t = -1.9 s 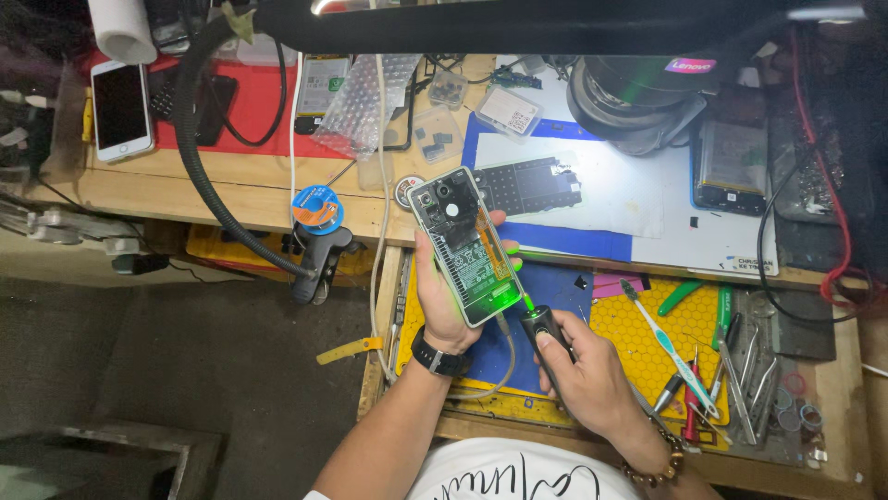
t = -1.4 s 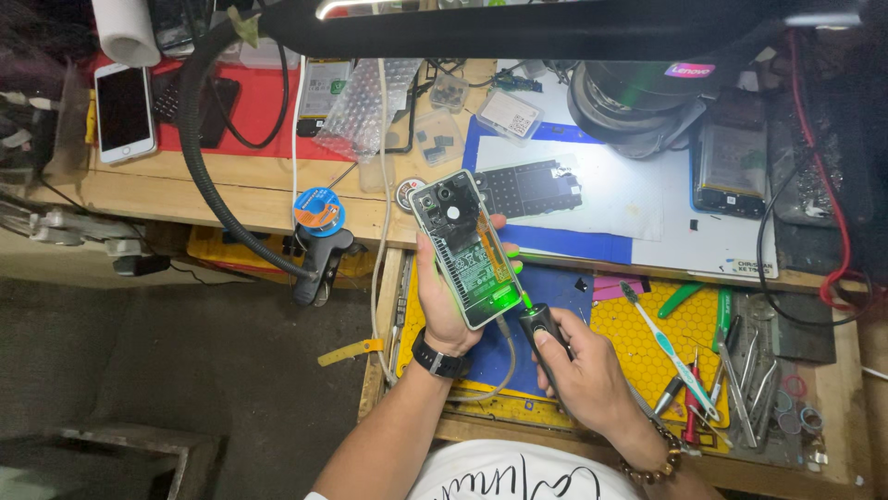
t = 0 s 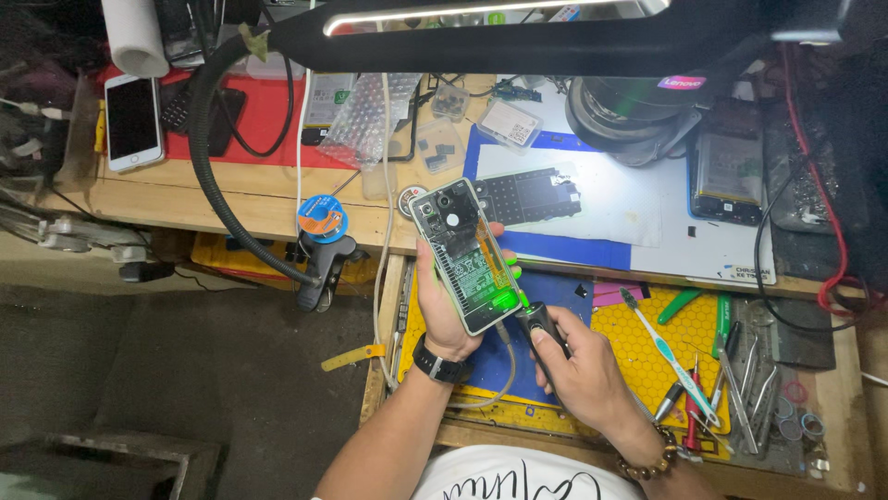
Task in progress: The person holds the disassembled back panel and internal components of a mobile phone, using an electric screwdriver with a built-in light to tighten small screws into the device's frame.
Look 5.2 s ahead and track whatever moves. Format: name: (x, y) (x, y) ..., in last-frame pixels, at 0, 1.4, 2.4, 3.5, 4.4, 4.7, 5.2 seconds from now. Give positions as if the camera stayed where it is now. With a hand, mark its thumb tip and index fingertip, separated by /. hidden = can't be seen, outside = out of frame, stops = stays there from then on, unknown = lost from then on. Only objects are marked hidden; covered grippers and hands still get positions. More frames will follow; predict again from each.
right hand: (535, 335)/(528, 325) (538, 345)/(531, 332) (540, 351)/(533, 338) (542, 352)/(535, 337) (536, 342)/(529, 333) stops

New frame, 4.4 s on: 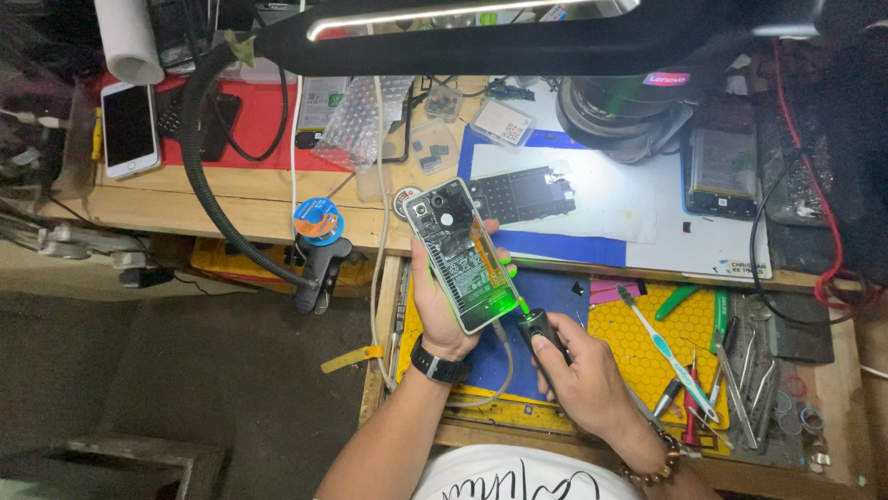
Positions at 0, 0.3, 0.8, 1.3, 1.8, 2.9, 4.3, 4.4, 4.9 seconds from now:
black electric screwdriver with green light: (549, 351) (547, 343) (549, 346) (568, 383) (569, 387) (566, 383) (567, 383) (570, 385) (586, 398)
right hand: (535, 341)/(528, 332) (532, 333)/(526, 323) (536, 336)/(528, 326) (553, 375)/(545, 363) (554, 378)/(547, 365) (551, 375)/(545, 362) (552, 375)/(545, 363) (554, 377)/(546, 363) (570, 392)/(562, 372)

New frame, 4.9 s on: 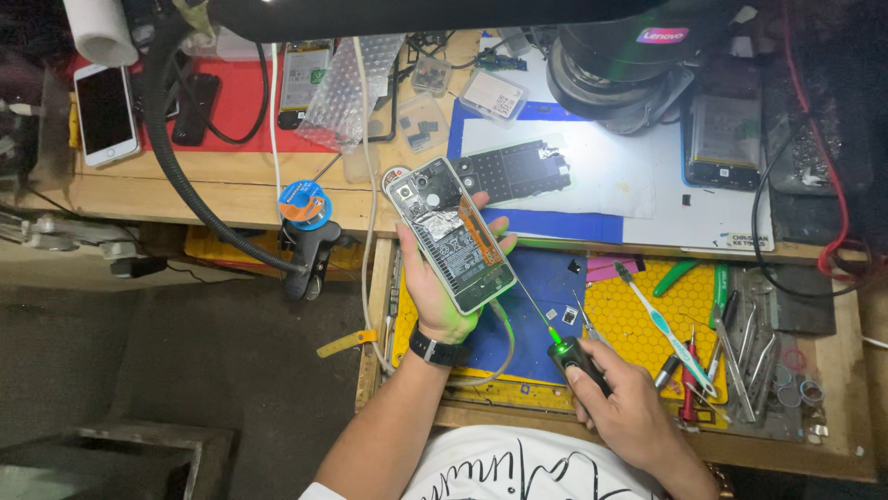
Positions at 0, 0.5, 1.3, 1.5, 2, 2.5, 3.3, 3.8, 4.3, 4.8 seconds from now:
black electric screwdriver with green light: (586, 379) (576, 371) (565, 355) (564, 353) (588, 382) (578, 377) (568, 367) (571, 368) (579, 377) (578, 379)
right hand: (569, 373)/(561, 353) (561, 365)/(552, 350) (549, 348)/(545, 332) (548, 346)/(543, 330) (568, 375)/(564, 354) (562, 372)/(555, 354) (551, 361)/(546, 341) (554, 361)/(549, 343) (561, 372)/(557, 349) (562, 375)/(556, 352)

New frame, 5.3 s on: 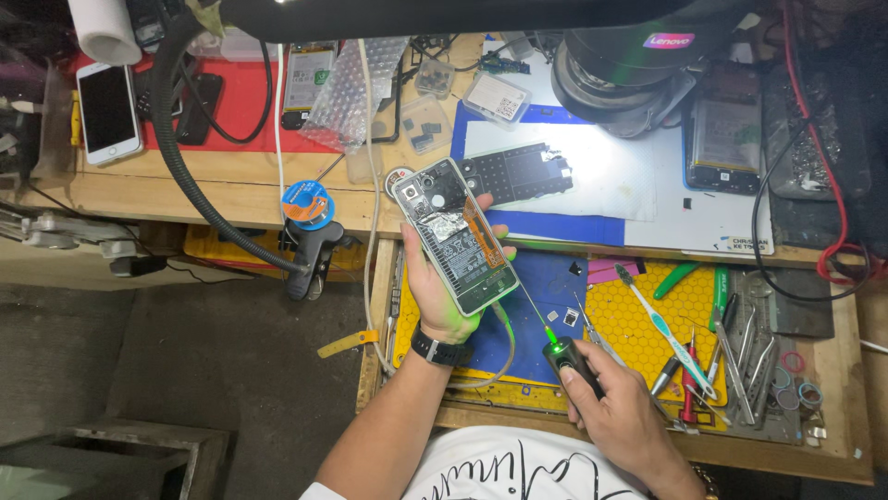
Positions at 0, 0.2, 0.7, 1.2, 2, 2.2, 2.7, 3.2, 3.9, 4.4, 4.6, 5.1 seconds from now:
smartphone with exposed internals: (455, 237) (456, 235) (456, 237) (458, 239) (458, 237) (457, 232) (465, 275) (455, 329) stops
black electric screwdriver with green light: (580, 379) (580, 378) (586, 391) (583, 384) (580, 380) (600, 387) (650, 393) (652, 391) (630, 398) (644, 422) (667, 450) (707, 474)
left hand: (400, 226)/(461, 191) (400, 225)/(462, 191) (397, 227)/(462, 191) (401, 229)/(463, 194) (401, 229)/(463, 194) (400, 219)/(468, 192) (456, 237)/(500, 260) (461, 307)/(465, 320) (470, 340)/(444, 320) (499, 410)/(532, 384) (521, 425)/(531, 405) (515, 409)/(535, 382)
right hand: (563, 374)/(558, 353) (563, 373)/(557, 354) (570, 386)/(563, 360) (568, 379)/(561, 359) (568, 374)/(556, 355) (602, 376)/(584, 363) (660, 377)/(635, 367) (661, 371)/(634, 369) (629, 382)/(609, 381) (641, 433)/(616, 390) (664, 472)/(633, 417) outside/(680, 432)

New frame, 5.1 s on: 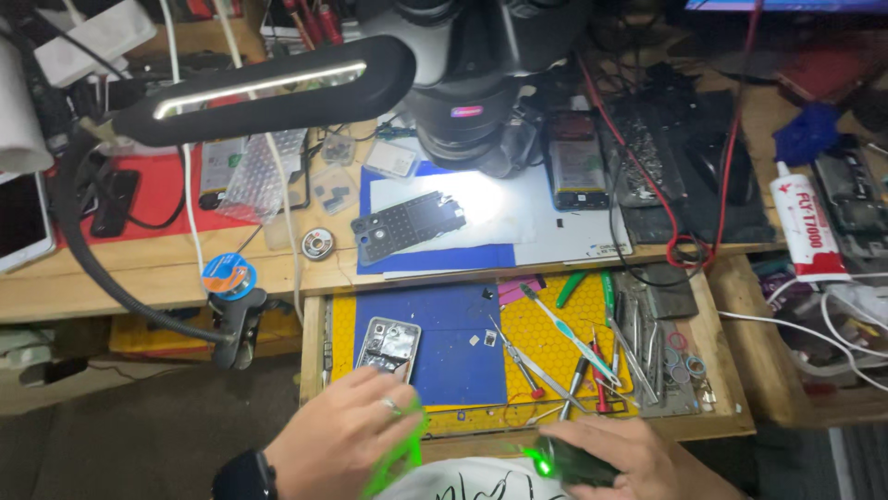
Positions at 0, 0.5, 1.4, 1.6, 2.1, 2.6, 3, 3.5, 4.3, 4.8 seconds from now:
black electric screwdriver with green light: (579, 465) (597, 462) (584, 438) (571, 443) (627, 421) (548, 421) (531, 428) (521, 429) (521, 424) (519, 419)
left hand: (392, 441)/(403, 410) (455, 451)/(459, 434) (432, 455)/(428, 438) (410, 475)/(402, 454) (341, 420)/(336, 423) (422, 342)/(435, 329) (452, 313)/(475, 302) (449, 324)/(468, 306) (447, 320)/(464, 311) (444, 316)/(461, 312)
right hand: (578, 495)/(553, 432) (595, 494)/(571, 430) (586, 460)/(568, 407) (582, 454)/(554, 413) (627, 432)/(609, 383) (532, 424)/(528, 407) (517, 430)/(507, 417) (504, 432)/(499, 402) (503, 428)/(503, 393) (500, 428)/(506, 388)

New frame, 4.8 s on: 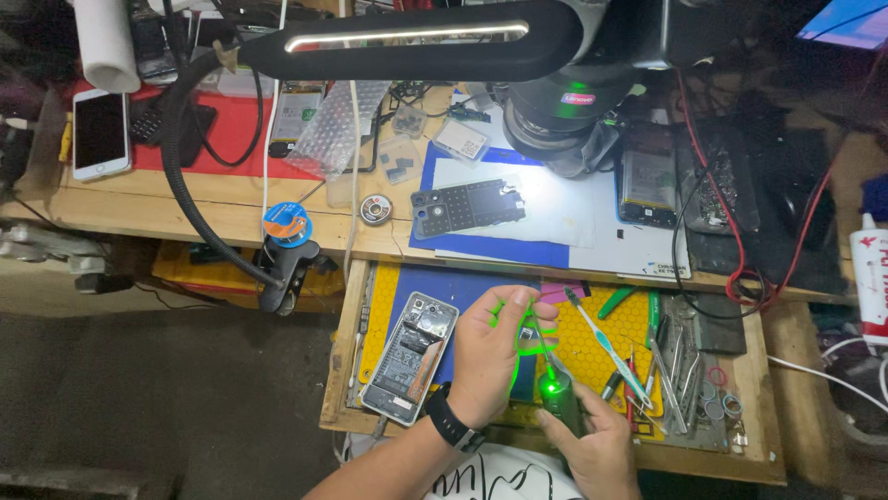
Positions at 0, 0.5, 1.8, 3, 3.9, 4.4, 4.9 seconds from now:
black electric screwdriver with green light: (563, 414) (564, 409) (566, 428) (571, 433) (574, 430) stops
left hand: (524, 296)/(538, 296) (526, 289)/(534, 290) (503, 278)/(519, 274) (531, 294)/(537, 292) (537, 295)/(544, 291) (536, 292)/(546, 287) (529, 282)/(541, 286)
right hand: (544, 419)/(553, 382) (546, 414)/(560, 377) (561, 425)/(552, 389) (579, 426)/(552, 395) (588, 421)/(554, 403) (591, 416)/(555, 394) (580, 416)/(554, 394)

